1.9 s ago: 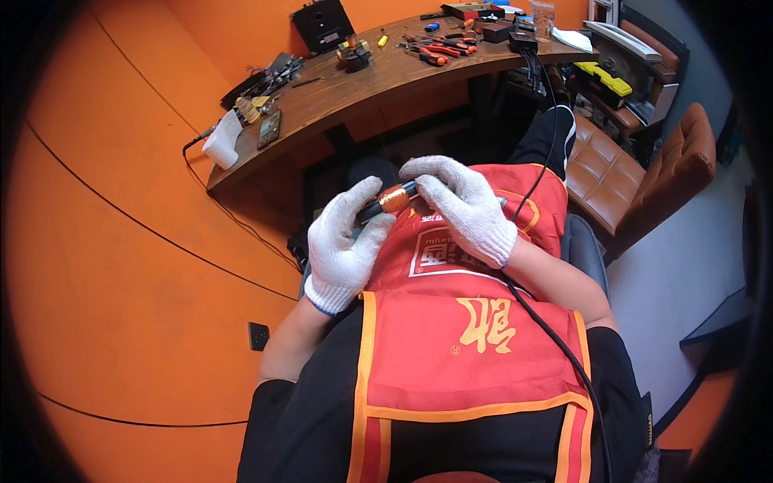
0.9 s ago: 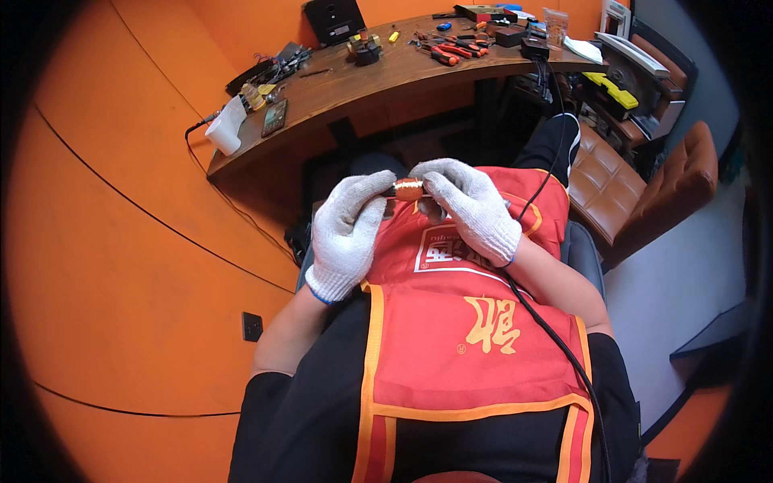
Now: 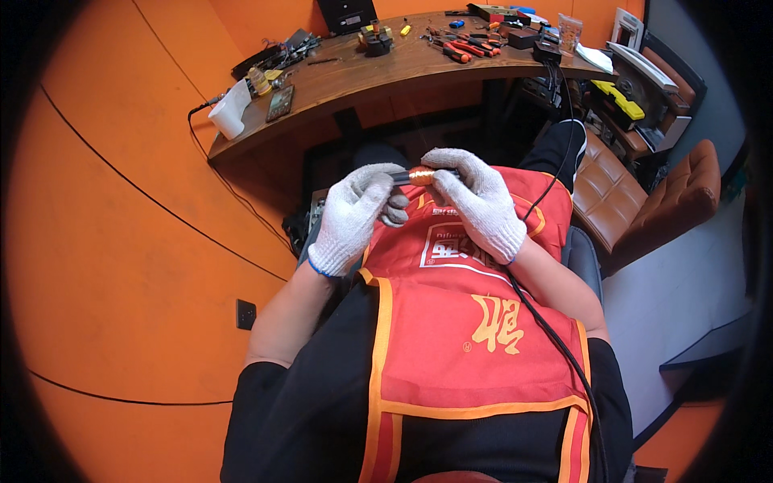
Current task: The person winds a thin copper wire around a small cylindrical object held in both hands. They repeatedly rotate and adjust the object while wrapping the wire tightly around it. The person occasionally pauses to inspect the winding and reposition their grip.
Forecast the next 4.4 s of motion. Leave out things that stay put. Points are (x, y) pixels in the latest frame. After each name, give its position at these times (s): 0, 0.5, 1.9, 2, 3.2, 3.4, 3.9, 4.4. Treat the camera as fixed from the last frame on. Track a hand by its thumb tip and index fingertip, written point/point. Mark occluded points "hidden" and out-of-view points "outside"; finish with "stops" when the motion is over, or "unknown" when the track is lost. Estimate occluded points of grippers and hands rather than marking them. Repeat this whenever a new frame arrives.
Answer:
dark rod with copper wire coil: (422, 178) (426, 181) (437, 191) (436, 187) (436, 188) (435, 184) (421, 175) (421, 177)
left hand: (381, 176)/(398, 172) (393, 184)/(407, 176) (417, 204)/(414, 175) (412, 193)/(416, 179) (420, 200)/(415, 176) (406, 187)/(420, 183) (394, 180)/(403, 167) (395, 184)/(402, 168)
right hand: (440, 169)/(426, 159) (445, 163)/(428, 165) (444, 164)/(433, 171) (448, 161)/(436, 162) (449, 164)/(436, 176) (449, 160)/(437, 170) (450, 162)/(438, 154) (439, 180)/(435, 158)

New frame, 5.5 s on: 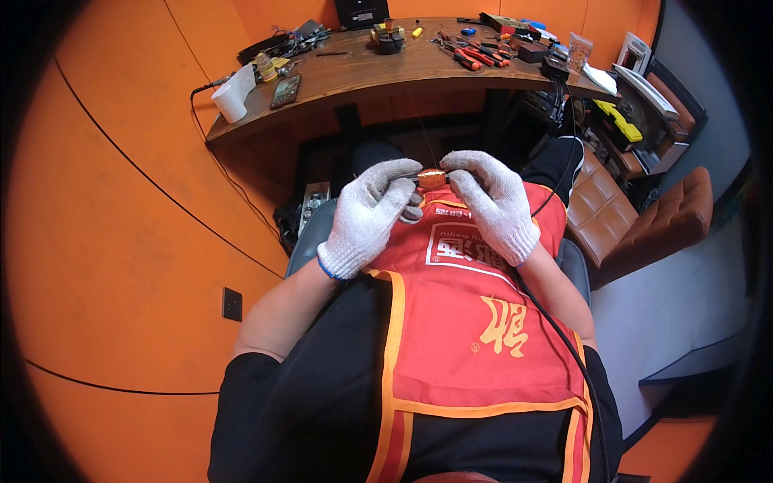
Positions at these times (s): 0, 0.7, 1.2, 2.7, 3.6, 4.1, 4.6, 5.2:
dark rod with copper wire coil: (431, 179) (425, 175) (428, 178) (410, 185) (422, 180) (423, 176) (427, 184) (440, 176)
left hand: (408, 187)/(414, 168) (399, 180)/(409, 166) (397, 173)/(409, 163) (386, 179)/(396, 172) (394, 170)/(406, 164) (397, 172)/(409, 168) (405, 174)/(417, 172) (393, 191)/(427, 168)
right hand: (462, 168)/(447, 163) (455, 169)/(439, 159) (448, 180)/(437, 173) (435, 182)/(428, 164) (444, 171)/(438, 169) (446, 175)/(439, 162) (444, 182)/(437, 176) (455, 164)/(441, 167)

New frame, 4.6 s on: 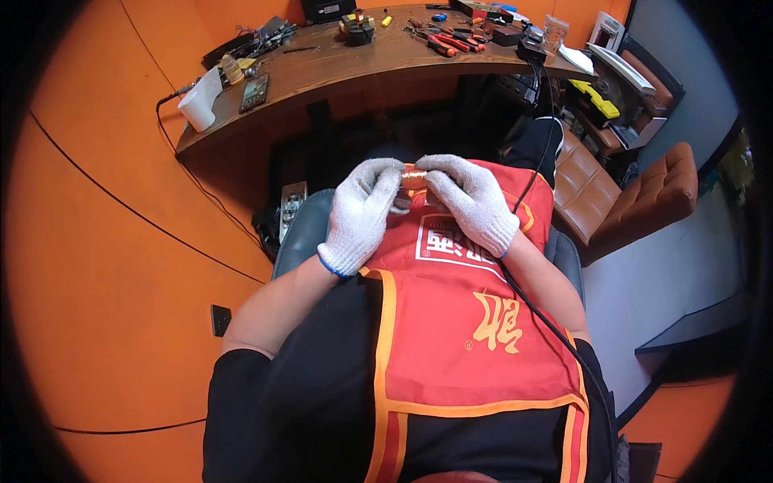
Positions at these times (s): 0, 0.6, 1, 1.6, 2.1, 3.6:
dark rod with copper wire coil: (413, 179) (425, 169) (419, 173) (417, 186) (408, 190) (395, 195)
left hand: (389, 170)/(400, 167) (382, 192)/(413, 162) (405, 202)/(411, 145) (407, 197)/(391, 131) (407, 205)/(380, 121) (409, 210)/(373, 116)
right hand: (431, 176)/(421, 169) (441, 156)/(425, 160) (439, 156)/(419, 161) (428, 164)/(421, 186) (426, 172)/(415, 188) (416, 190)/(398, 187)

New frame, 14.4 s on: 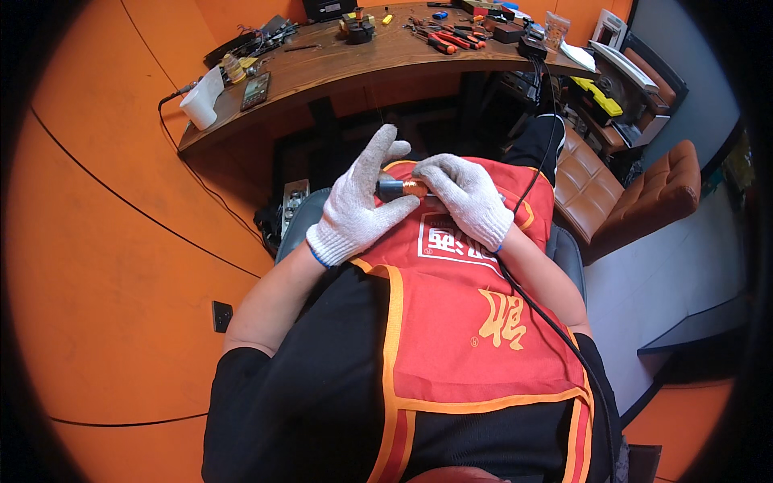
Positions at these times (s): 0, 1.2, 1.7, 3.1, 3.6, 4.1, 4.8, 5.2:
left hand: (406, 202)/(389, 127) (387, 190)/(370, 116) (393, 193)/(377, 120) (399, 196)/(392, 130) (397, 195)/(388, 127) (392, 195)/(388, 131) (383, 186)/(367, 116) (385, 172)/(397, 146)
right hand: (425, 171)/(416, 175) (429, 177)/(416, 162) (426, 173)/(414, 163) (424, 178)/(411, 173) (424, 178)/(411, 175) (425, 180)/(410, 177) (417, 187)/(405, 171) (417, 200)/(404, 181)

